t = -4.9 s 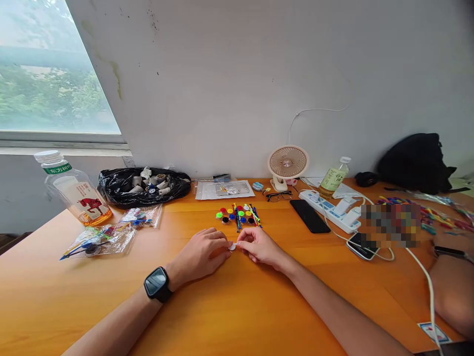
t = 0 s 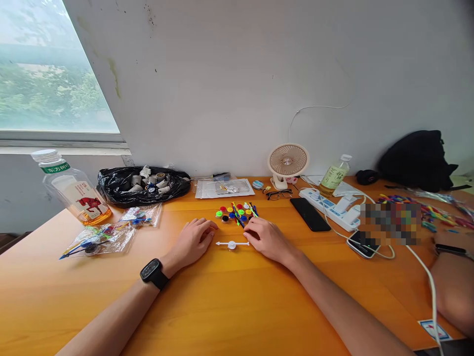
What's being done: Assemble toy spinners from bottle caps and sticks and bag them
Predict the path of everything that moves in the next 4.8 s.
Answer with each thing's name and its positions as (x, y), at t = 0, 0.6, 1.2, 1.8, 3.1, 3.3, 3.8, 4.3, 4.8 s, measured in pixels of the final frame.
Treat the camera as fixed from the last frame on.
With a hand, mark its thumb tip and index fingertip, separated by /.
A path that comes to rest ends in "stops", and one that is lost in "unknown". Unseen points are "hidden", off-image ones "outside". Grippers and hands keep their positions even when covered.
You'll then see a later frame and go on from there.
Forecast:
white toy spinner: (232, 245) (232, 245) (213, 247) hidden (187, 227) stops
black spinner cap: (225, 218) (225, 218) (225, 218) (225, 218) (225, 218) (225, 218) (225, 218) (225, 218) (231, 240)
black spinner stick: hidden hidden hidden (240, 225) (229, 225) (229, 227) (231, 231) (233, 236) (231, 236)
left hand: (213, 231)/(218, 231) (226, 239)/(235, 230) (220, 231)/(211, 239) (197, 228)/(203, 228) (225, 237)/(226, 239) (226, 239)/(227, 242) (222, 237)/(222, 241) (227, 240)/(226, 231) (225, 239)/(230, 239)
right hand: (246, 232)/(245, 235) (249, 230)/(243, 229) (244, 233)/(240, 229) (250, 227)/(243, 228) (233, 247)/(226, 229) (236, 238)/(231, 222) (238, 236)/(234, 229) (241, 226)/(252, 238) (235, 232)/(238, 233)

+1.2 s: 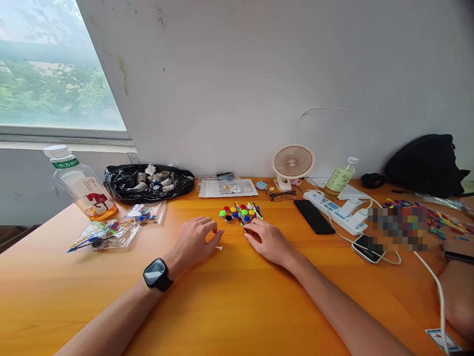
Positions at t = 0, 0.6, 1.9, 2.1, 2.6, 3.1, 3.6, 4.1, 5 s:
white toy spinner: (216, 247) hidden (192, 226) stops
black spinner cap: (229, 218) (229, 218) (229, 218) (229, 218) (229, 218) (229, 218) (235, 241) stops
black spinner stick: hidden (243, 226) (232, 226) (233, 227) (235, 232) (236, 236) stops
left hand: (223, 231)/(215, 239) (200, 228)/(206, 227) (229, 237)/(229, 240) (229, 239)/(230, 243) (225, 237)/(225, 241) (230, 241)/(229, 232) (229, 239)/(233, 239) (227, 240)/(236, 234) (232, 249)/(237, 247)
right hand: (247, 234)/(243, 230) (253, 228)/(246, 229) (236, 247)/(230, 229) (239, 238)/(235, 222) (241, 237)/(237, 230) (245, 227)/(255, 239) (239, 232)/(241, 234) (237, 236)/(239, 240) (238, 238)/(240, 241)

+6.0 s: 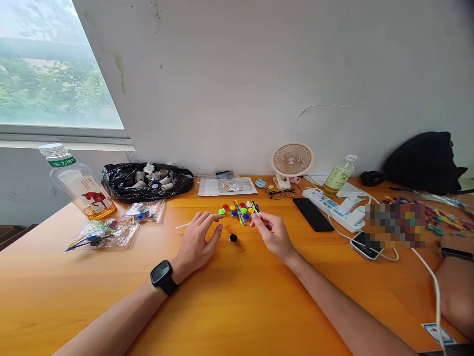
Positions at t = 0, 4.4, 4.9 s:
black spinner stick: (233, 236) (236, 250) (204, 241)
thick white cable: (437, 286) (437, 286) (450, 298)
left hand: (220, 227)/(226, 218) (236, 250)/(238, 246) (207, 229)/(214, 225)

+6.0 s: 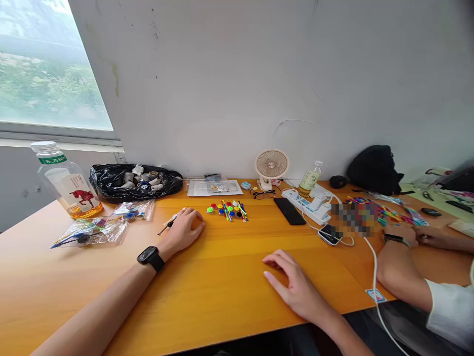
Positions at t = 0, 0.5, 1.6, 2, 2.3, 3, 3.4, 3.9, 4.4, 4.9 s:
blue spinner cap: (221, 211) (221, 211) (221, 211) (221, 211) (221, 211) (221, 211) (221, 211) (221, 211) (221, 211) (224, 234)
blue spinner stick: hidden hidden hidden hidden hidden hidden (228, 215) (224, 224) (225, 229) (225, 230)
left hand: (203, 223)/(201, 222) (204, 224)/(209, 217) (217, 228)/(221, 221) (218, 231)/(220, 226) (217, 231)/(220, 227) (213, 236)/(222, 236) (218, 239)/(223, 231) (214, 228)/(213, 229) (217, 232)/(222, 232) (217, 233)/(227, 228)
right hand: (269, 270)/(264, 265) (220, 235)/(223, 226) (221, 234)/(225, 224) (221, 235)/(224, 228) (221, 232)/(222, 226) (232, 223)/(225, 218) (238, 218)/(233, 219) (234, 222)/(233, 224) (228, 228)/(230, 227) (229, 228)/(229, 227)

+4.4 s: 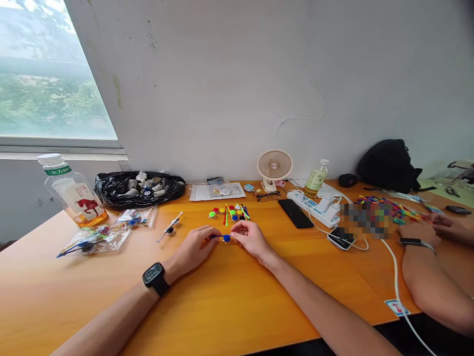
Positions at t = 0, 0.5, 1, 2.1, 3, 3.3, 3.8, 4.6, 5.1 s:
blue spinner cap: (227, 238) (226, 240) (223, 241) (222, 239) (222, 239) (222, 239) (222, 239) (221, 241) (198, 233)
blue spinner stick: (226, 235) (226, 236) (224, 239) (221, 239) (221, 239) (221, 239) (221, 239) (222, 233) (199, 228)
green spinner stick: (227, 215) (227, 215) (227, 215) (227, 215) (227, 215) (227, 215) (227, 215) (228, 221) (228, 229)
left hand: (218, 238)/(223, 238) (218, 239)/(229, 234) (214, 247)/(225, 245) (205, 226)/(211, 219) (217, 238)/(224, 227) (220, 244)/(231, 232) (223, 251)/(232, 234) (221, 246)/(229, 238) (193, 228)/(200, 228)
right hand: (230, 234)/(232, 232) (231, 234)/(231, 233) (227, 236)/(226, 235) (232, 222)/(224, 228) (238, 227)/(229, 224) (232, 227)/(225, 228) (240, 232)/(226, 225) (233, 233)/(226, 234) (230, 235)/(226, 233)

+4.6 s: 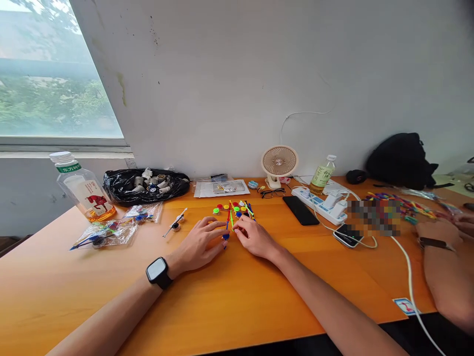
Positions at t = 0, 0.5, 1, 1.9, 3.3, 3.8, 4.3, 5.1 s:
blue spinner cap: (225, 236) (203, 228) (183, 221) stops
blue spinner stick: (227, 228) (203, 223) (183, 218) stops
green spinner stick: (232, 217) (232, 225) (233, 229) stops
green spinner cap: (216, 211) (216, 211) (216, 211) (216, 211) (216, 211) (217, 210) (220, 229) (223, 235)
black smartphone: (300, 210) (300, 210) (295, 204) (300, 197) (300, 201) (300, 204) (294, 204) (302, 213)
left hand: (226, 241)/(233, 233) (198, 224)/(204, 223) (217, 236)/(225, 230) (217, 237)/(225, 232) (217, 237)/(225, 230) (220, 232)/(224, 210) (221, 232)/(227, 223) (225, 237)/(231, 226)
right hand: (237, 229)/(231, 230) (235, 231)/(231, 229) (290, 209)/(304, 208) (294, 206)/(311, 196) (294, 209)/(312, 198) (296, 212)/(313, 200) (285, 203)/(287, 202) (237, 235)/(236, 236)

